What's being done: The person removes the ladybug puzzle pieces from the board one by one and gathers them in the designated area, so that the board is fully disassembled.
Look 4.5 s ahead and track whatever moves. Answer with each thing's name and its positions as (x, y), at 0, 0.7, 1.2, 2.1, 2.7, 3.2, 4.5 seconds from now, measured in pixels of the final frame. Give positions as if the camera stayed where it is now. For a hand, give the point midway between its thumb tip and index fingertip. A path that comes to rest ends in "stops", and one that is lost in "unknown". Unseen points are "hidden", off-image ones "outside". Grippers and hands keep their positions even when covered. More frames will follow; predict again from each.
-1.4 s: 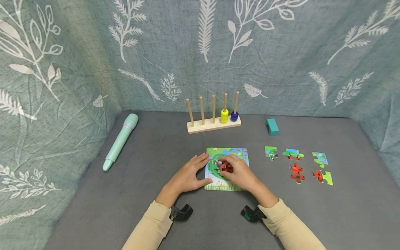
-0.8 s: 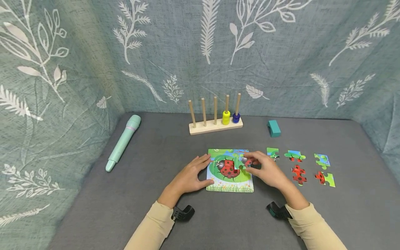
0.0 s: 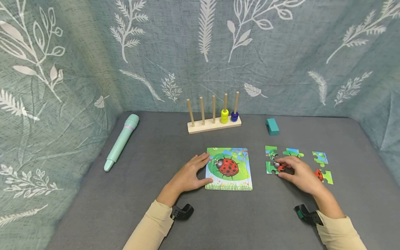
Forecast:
green and white corner puzzle piece: (244, 184) (244, 184) (244, 184) (243, 183) (243, 182) (242, 181) (331, 193)
left hand: (204, 167) (204, 167) (225, 180) stops
right hand: (266, 166) (248, 169) (236, 176) (233, 179) (234, 179) (234, 178) (319, 190)

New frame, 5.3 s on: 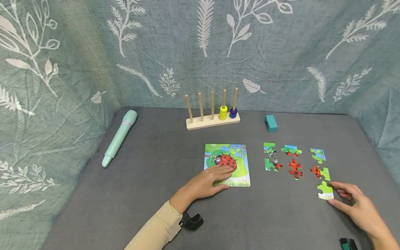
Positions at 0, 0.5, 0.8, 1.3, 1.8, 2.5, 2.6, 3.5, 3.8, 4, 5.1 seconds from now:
green and white edge puzzle piece with two side tabs: (229, 183) (229, 183) (229, 183) (229, 183) (226, 181) (225, 180) (225, 179) (275, 181) (296, 187) (297, 189) hidden
left hand: (223, 178) (222, 178) (222, 179) (212, 173) (208, 174) unknown
right hand: (316, 188) (287, 176) (254, 174) (222, 172) (221, 176) (221, 175) (222, 174) (268, 180) (287, 186) (288, 188) (256, 175)

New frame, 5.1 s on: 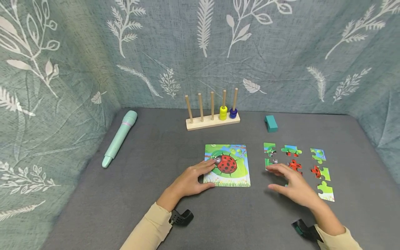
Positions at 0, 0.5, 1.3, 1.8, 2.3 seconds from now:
green and white grassy corner puzzle piece: (212, 179) (212, 179) (212, 180) (213, 177) (226, 173)
right hand: (257, 175) (217, 171) (209, 176) (208, 174) (220, 170)

